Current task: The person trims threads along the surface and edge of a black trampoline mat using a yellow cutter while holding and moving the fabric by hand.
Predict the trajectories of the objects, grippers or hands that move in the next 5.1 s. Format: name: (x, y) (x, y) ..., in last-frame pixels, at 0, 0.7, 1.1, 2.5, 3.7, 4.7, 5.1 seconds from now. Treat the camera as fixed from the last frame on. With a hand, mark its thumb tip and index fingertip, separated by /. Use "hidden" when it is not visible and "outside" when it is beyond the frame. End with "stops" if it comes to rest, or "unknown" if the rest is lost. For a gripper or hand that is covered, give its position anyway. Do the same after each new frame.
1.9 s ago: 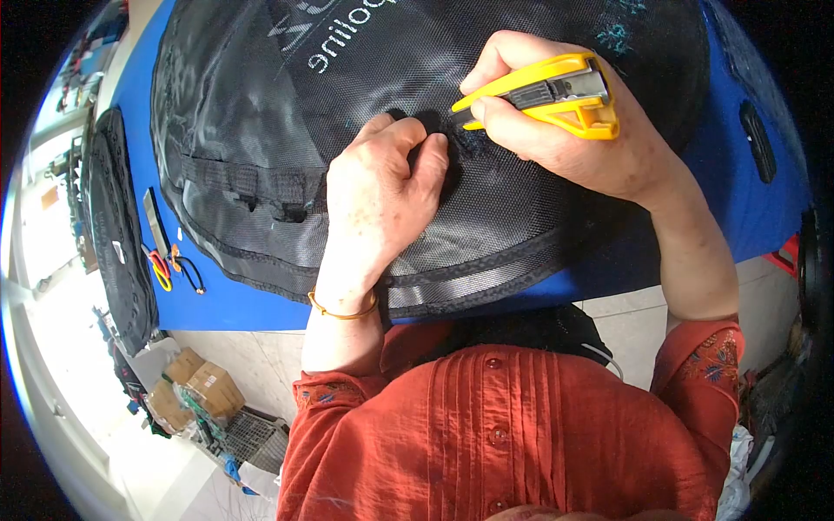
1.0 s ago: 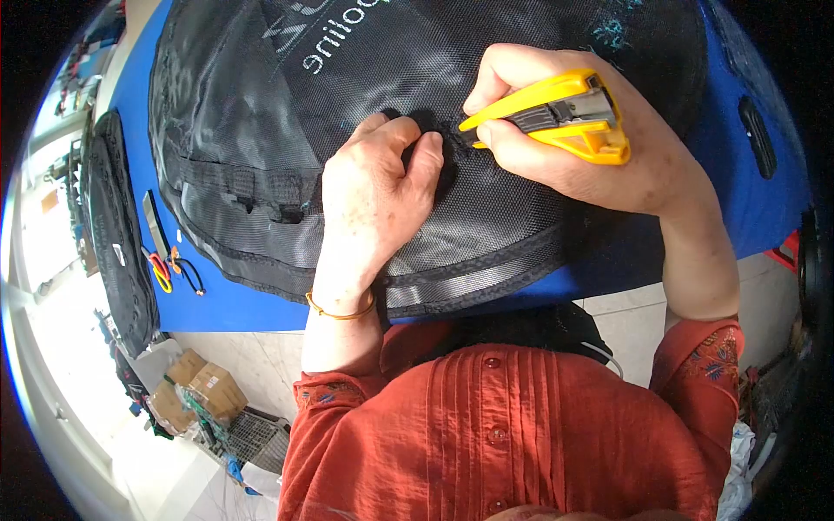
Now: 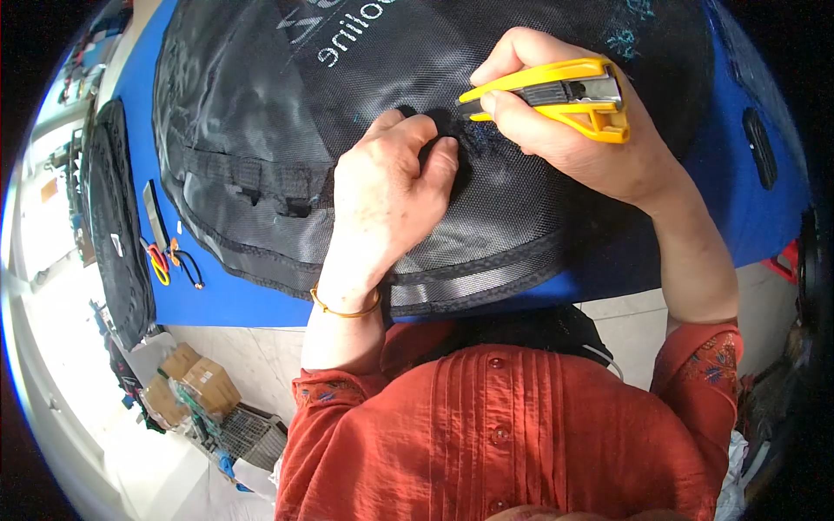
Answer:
yellow utility cutter: (554, 96) (564, 100) (570, 107) (560, 50) (545, 48) stops
right hand: (493, 96)/(490, 84) (497, 113)/(499, 97) (504, 123)/(513, 109) (501, 58)/(497, 47) (502, 58)/(501, 21) stops

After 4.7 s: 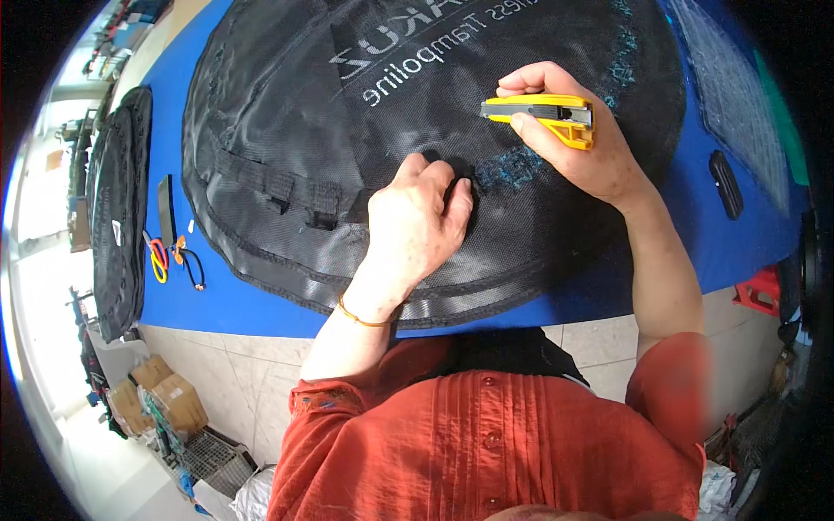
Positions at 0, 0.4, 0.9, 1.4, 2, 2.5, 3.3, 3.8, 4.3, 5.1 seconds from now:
yellow utility cutter: (545, 115) (546, 113) (539, 122) (516, 137) (519, 136) (520, 134) (525, 137) stops
right hand: (516, 123)/(516, 94) (517, 121)/(515, 92) (512, 125)/(509, 96) (497, 150)/(486, 115) (497, 148)/(489, 113) (498, 146)/(492, 112) (501, 147)/(493, 114) (500, 153)/(496, 125) stops

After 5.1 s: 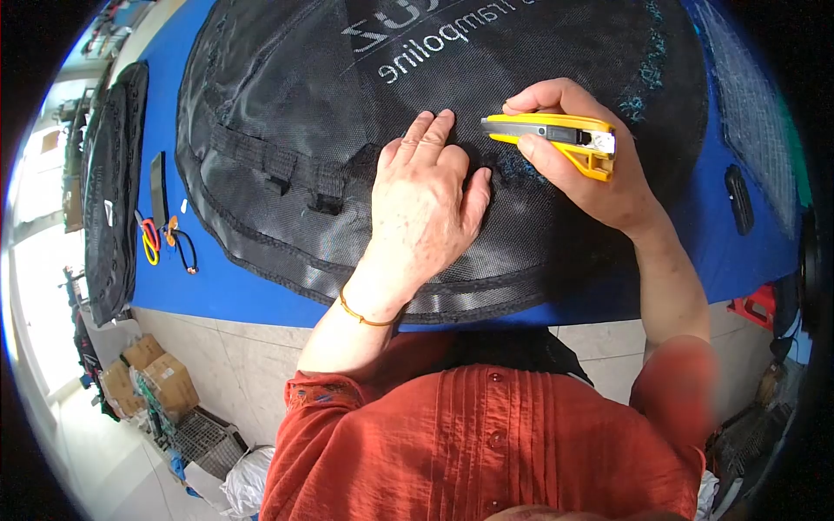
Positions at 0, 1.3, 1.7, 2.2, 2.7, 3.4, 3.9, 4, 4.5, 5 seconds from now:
yellow utility cutter: (555, 137) (566, 125) (564, 124) (566, 107) (667, 146) (669, 166) (677, 159) stops
right hand: (526, 145)/(525, 114) (531, 129)/(544, 96) (534, 125)/(545, 95) (529, 119)/(544, 86) (641, 134)/(665, 115) (643, 151)/(678, 137) (654, 146)/(679, 133) stops

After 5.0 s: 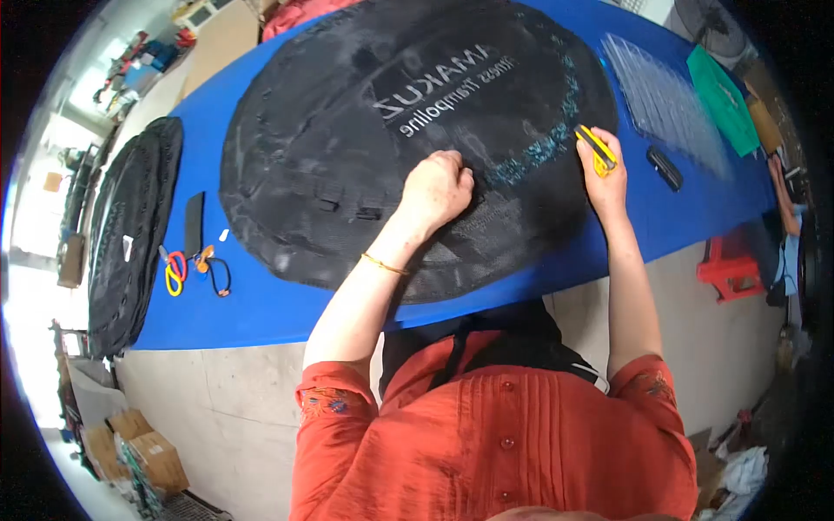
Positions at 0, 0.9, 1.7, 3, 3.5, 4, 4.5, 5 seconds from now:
yellow utility cutter: (597, 150) (528, 121) (519, 134) (521, 143) stops
right hand: (579, 143)/(593, 132) (499, 120)/(499, 123) (489, 138)/(493, 141) (489, 155)/(495, 148) (491, 163)/(497, 157) (495, 150)/(501, 149) (493, 156)/(492, 152) (494, 154)/(501, 150)

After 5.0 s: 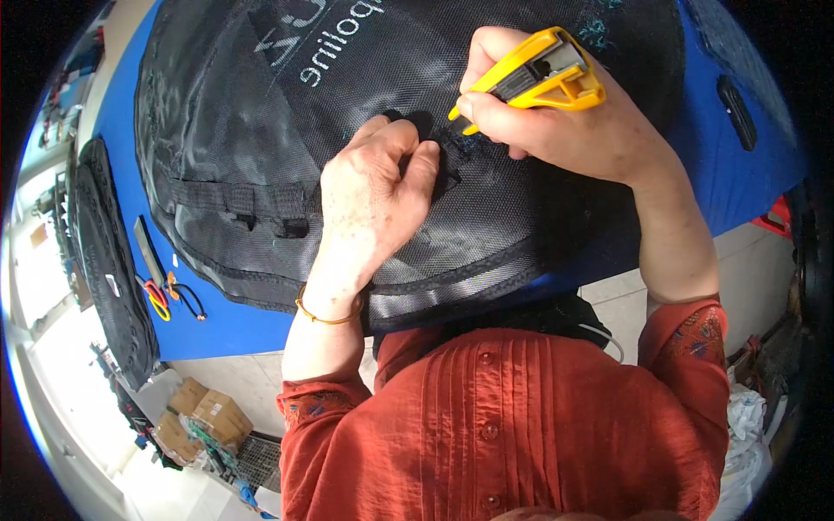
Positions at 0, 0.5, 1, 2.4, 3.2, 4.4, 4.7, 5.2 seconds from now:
yellow utility cutter: (532, 79) (542, 92) (541, 83) (533, 85) (550, 92) (529, 79) (536, 86) (541, 83)
right hand: (466, 106)/(480, 93) (476, 127)/(493, 102) (473, 121)/(488, 102) (468, 113)/(481, 98) (485, 139)/(494, 113) (467, 113)/(475, 102) (474, 124)/(491, 107) (480, 124)/(503, 121)

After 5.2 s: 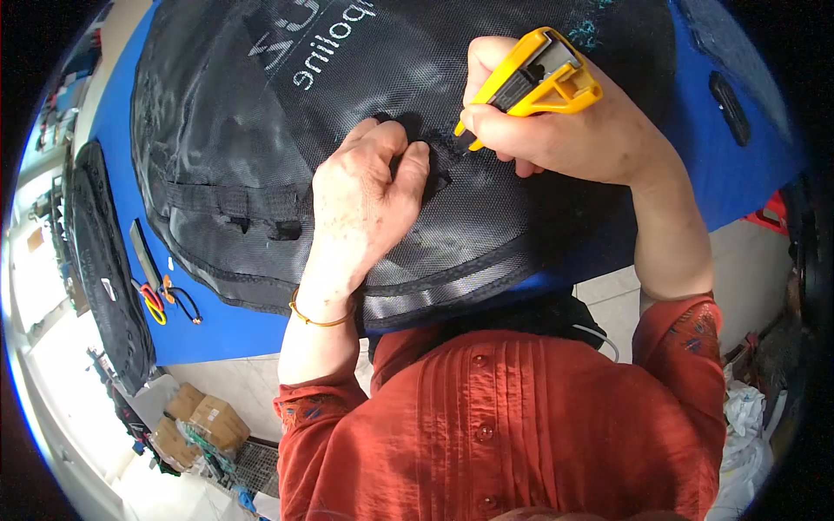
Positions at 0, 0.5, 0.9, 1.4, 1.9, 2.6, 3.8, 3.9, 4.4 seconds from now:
yellow utility cutter: (532, 81) (520, 67) (515, 74) (521, 83) (536, 95) (535, 76) (528, 82) (530, 84) (535, 91)
right hand: (471, 122)/(494, 119) (455, 91)/(468, 91) (457, 112)/(460, 96) (465, 125)/(472, 109) (476, 129)/(487, 112) (471, 114)/(485, 105) (469, 122)/(479, 105) (471, 122)/(480, 106) (472, 132)/(481, 111)

